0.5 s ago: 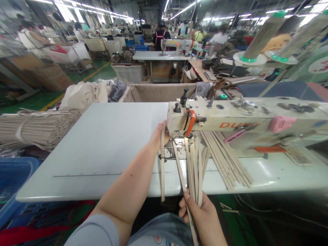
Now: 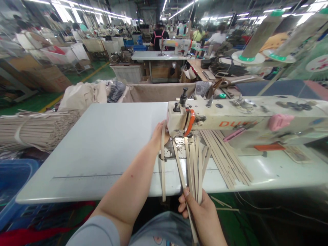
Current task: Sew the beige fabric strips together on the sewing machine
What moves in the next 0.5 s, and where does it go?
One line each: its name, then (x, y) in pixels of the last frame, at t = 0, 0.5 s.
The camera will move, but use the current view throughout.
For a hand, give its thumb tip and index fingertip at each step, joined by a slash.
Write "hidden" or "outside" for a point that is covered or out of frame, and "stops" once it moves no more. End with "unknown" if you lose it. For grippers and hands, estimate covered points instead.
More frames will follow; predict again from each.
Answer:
right hand: (183, 185)/(184, 193) (192, 189)/(187, 191)

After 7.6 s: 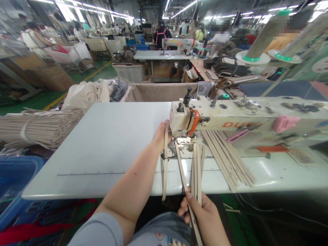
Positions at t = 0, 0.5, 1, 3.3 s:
left hand: (173, 131)/(177, 126) (172, 131)/(177, 127) (173, 147)/(174, 126) (176, 131)/(179, 127)
right hand: (186, 189)/(185, 198) (186, 187)/(184, 195) (194, 190)/(186, 196) (190, 199)/(185, 196)

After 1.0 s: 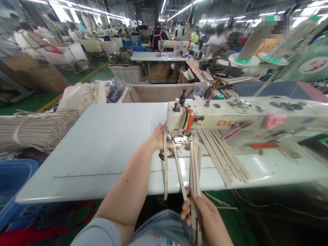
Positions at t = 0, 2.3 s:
left hand: (170, 146)/(171, 126) (173, 130)/(175, 127)
right hand: (190, 187)/(184, 194) (187, 196)/(182, 193)

